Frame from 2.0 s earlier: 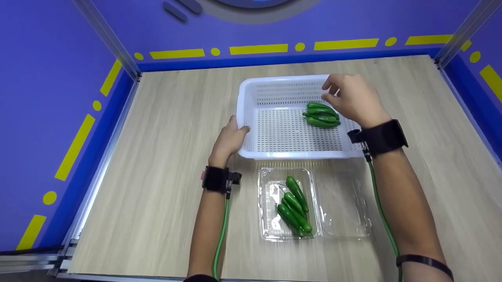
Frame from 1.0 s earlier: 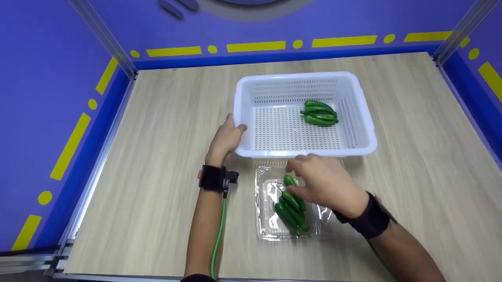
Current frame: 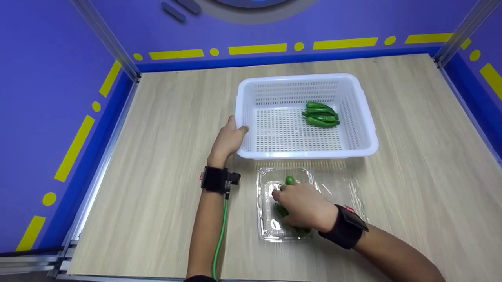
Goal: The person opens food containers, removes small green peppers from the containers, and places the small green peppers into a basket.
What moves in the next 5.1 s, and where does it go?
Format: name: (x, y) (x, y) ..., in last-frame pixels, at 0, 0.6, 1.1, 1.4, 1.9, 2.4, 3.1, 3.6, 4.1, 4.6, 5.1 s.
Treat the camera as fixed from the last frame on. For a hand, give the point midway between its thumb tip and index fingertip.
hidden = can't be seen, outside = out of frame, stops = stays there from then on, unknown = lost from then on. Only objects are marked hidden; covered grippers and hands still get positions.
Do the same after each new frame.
small green pepper: (282, 211) (280, 214) (278, 212) (279, 210) (284, 200) (294, 186) (305, 153) (312, 128) (314, 116) stops
right hand: (288, 213) (291, 215) (292, 214) (291, 212) (293, 199) (303, 186) (311, 156) (320, 130) (322, 118) (323, 112) (329, 116)

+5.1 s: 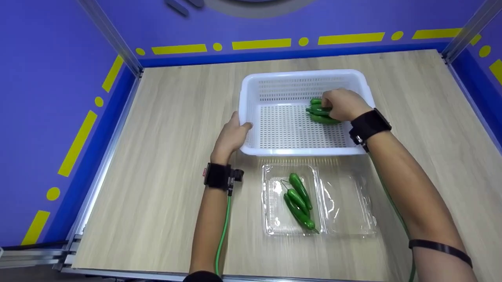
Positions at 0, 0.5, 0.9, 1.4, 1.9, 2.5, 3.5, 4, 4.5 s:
small green pepper: (319, 112) (321, 115) (321, 117) (323, 118) (329, 120) stops
right hand: (334, 113) (338, 118) (339, 117) (335, 116) (335, 112) (335, 116) (300, 187) (298, 201) (295, 201)

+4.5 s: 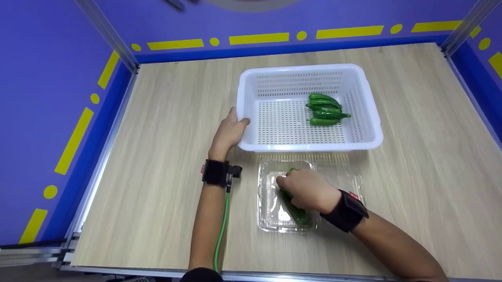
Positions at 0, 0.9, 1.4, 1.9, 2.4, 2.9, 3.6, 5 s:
small green pepper: (288, 194) (284, 195) (289, 187) (293, 188) (300, 176) (306, 164) (315, 126) (320, 109)
right hand: (294, 196) (288, 197) (290, 190) (301, 189) (311, 179) (318, 167) (327, 132) (337, 111)

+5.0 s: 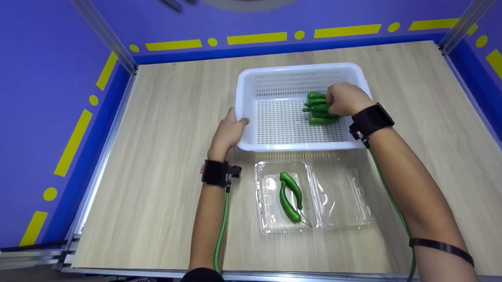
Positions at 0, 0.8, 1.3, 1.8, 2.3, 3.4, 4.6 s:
small green pepper: (293, 186) (293, 186) (293, 186) (293, 186) (293, 186) (293, 186) (298, 196)
right hand: (336, 110) (339, 115) (339, 116) (336, 121) (338, 113) (330, 119) (295, 183)

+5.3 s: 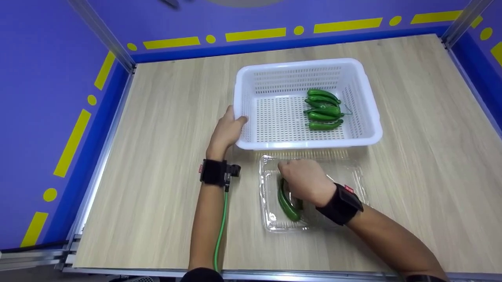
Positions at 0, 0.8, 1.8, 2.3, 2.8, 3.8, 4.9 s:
small green pepper: (296, 199) (300, 176) (316, 135) (324, 118) (322, 100) (318, 117) (319, 123)
right hand: (292, 178) (299, 175) (324, 141) (336, 121) (332, 105) (332, 119) (338, 124)

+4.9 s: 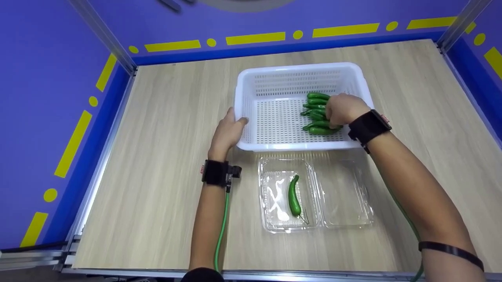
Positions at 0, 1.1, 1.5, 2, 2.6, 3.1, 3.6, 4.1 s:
right hand: (337, 126) (337, 116) (325, 124) (299, 164) (297, 187) stops

